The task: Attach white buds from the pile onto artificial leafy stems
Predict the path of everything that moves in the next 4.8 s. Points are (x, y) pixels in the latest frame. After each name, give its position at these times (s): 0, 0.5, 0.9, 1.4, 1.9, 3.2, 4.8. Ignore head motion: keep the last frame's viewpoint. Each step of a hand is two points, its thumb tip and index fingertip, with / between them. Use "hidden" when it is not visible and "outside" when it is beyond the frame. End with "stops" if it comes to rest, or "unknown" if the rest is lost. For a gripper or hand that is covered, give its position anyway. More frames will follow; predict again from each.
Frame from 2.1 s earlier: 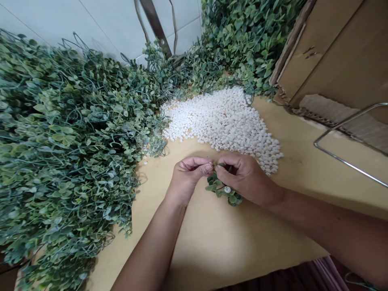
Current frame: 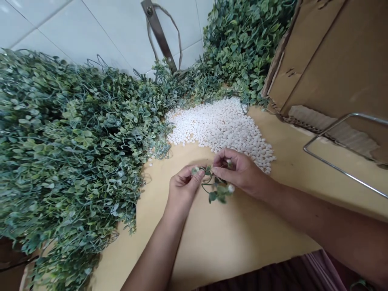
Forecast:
artificial leafy stem: (215, 184) (223, 202) (251, 213) (255, 213) (241, 212) (233, 207) hidden
left hand: (210, 171)/(210, 167) (210, 169)/(207, 158) (183, 148)/(185, 144) (185, 148)/(188, 147) (206, 163)/(206, 168) (210, 168)/(208, 168) (172, 161)/(177, 159)
right hand: (211, 171)/(213, 166) (207, 172)/(208, 176) (214, 167)/(221, 176) (212, 167)/(219, 177) (210, 173)/(209, 182) (215, 172)/(217, 180) unknown

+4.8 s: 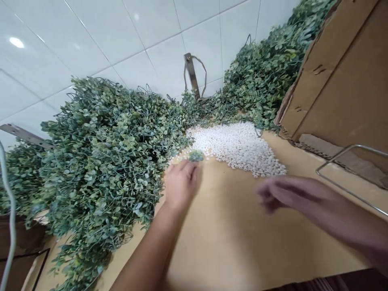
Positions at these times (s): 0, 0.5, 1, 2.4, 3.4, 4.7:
artificial leafy stem: (195, 156) (231, 181) (234, 182) (233, 194) stops
left hand: (196, 169)/(199, 168) (233, 203)/(243, 201) (197, 162)/(200, 159) (229, 181)/(225, 178) (229, 181)/(223, 177) (226, 183)/(227, 180)

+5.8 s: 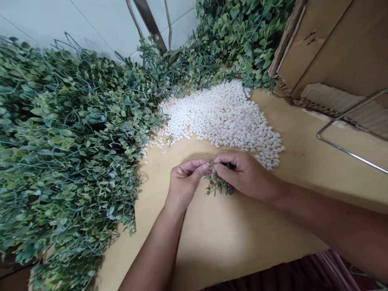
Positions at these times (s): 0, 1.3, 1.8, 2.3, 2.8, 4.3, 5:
artificial leafy stem: (218, 180) (220, 170) (225, 172) (226, 167) (226, 167) (228, 165) (228, 164)
left hand: (215, 165)/(210, 163) (215, 174)/(210, 166) (211, 163)/(208, 154) (194, 138)/(199, 140) (215, 166)/(208, 161) (217, 168)/(212, 163) (218, 168)/(213, 166)
right hand: (215, 165)/(218, 177) (211, 176)/(213, 171) (215, 169)/(219, 176) (218, 163)/(224, 170) (216, 165)/(217, 171) (216, 165)/(219, 170) (218, 165)/(220, 169)

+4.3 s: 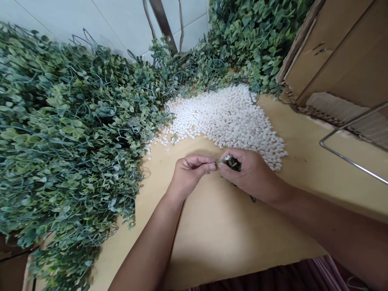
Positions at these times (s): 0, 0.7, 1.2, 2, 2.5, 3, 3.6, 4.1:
left hand: (221, 167)/(215, 163) (222, 167)/(217, 165) (224, 163)/(218, 162) (222, 156)/(215, 156) (216, 154)/(210, 156) (178, 139)/(182, 138) (199, 148)/(192, 141) (220, 164)/(211, 156)
right hand: (220, 164)/(222, 170) (221, 165)/(223, 169) (220, 163)/(221, 168) (217, 156)/(222, 156) (217, 158)/(221, 168) (218, 156)/(224, 167) (216, 159)/(230, 169) (220, 160)/(232, 168)

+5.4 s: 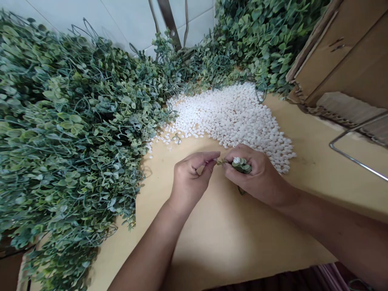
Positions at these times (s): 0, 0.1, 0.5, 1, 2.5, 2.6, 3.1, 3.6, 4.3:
left hand: (214, 162)/(223, 157) (214, 162)/(223, 157) (214, 163)/(225, 158) (220, 159)/(215, 154) (224, 162)/(218, 158) (224, 162)/(219, 157) (227, 160)/(220, 155) (223, 156)/(219, 153) (226, 156)/(222, 154)
right hand: (227, 165)/(234, 174) (227, 165)/(234, 174) (228, 166)/(233, 174) (226, 165)/(231, 173) (224, 163)/(225, 171) (224, 162)/(225, 170) (224, 162)/(225, 171) (223, 159)/(228, 172) (224, 158)/(226, 169)

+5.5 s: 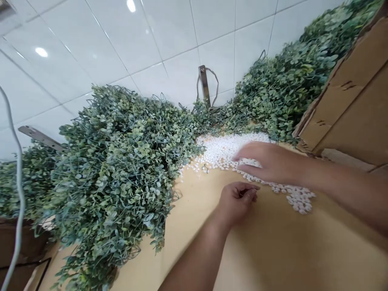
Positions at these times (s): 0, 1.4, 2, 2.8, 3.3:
artificial leafy stem: hidden (254, 180) (278, 187) (265, 201) (265, 205)
left hand: (257, 191)/(261, 192) (249, 181)/(243, 175) (192, 164)/(181, 158) (228, 181)/(226, 181) (249, 188)/(244, 185)
right hand: (226, 163)/(221, 155) (252, 184)/(259, 190) (266, 172)/(263, 177) (256, 189)/(259, 194) (250, 191)/(251, 200)

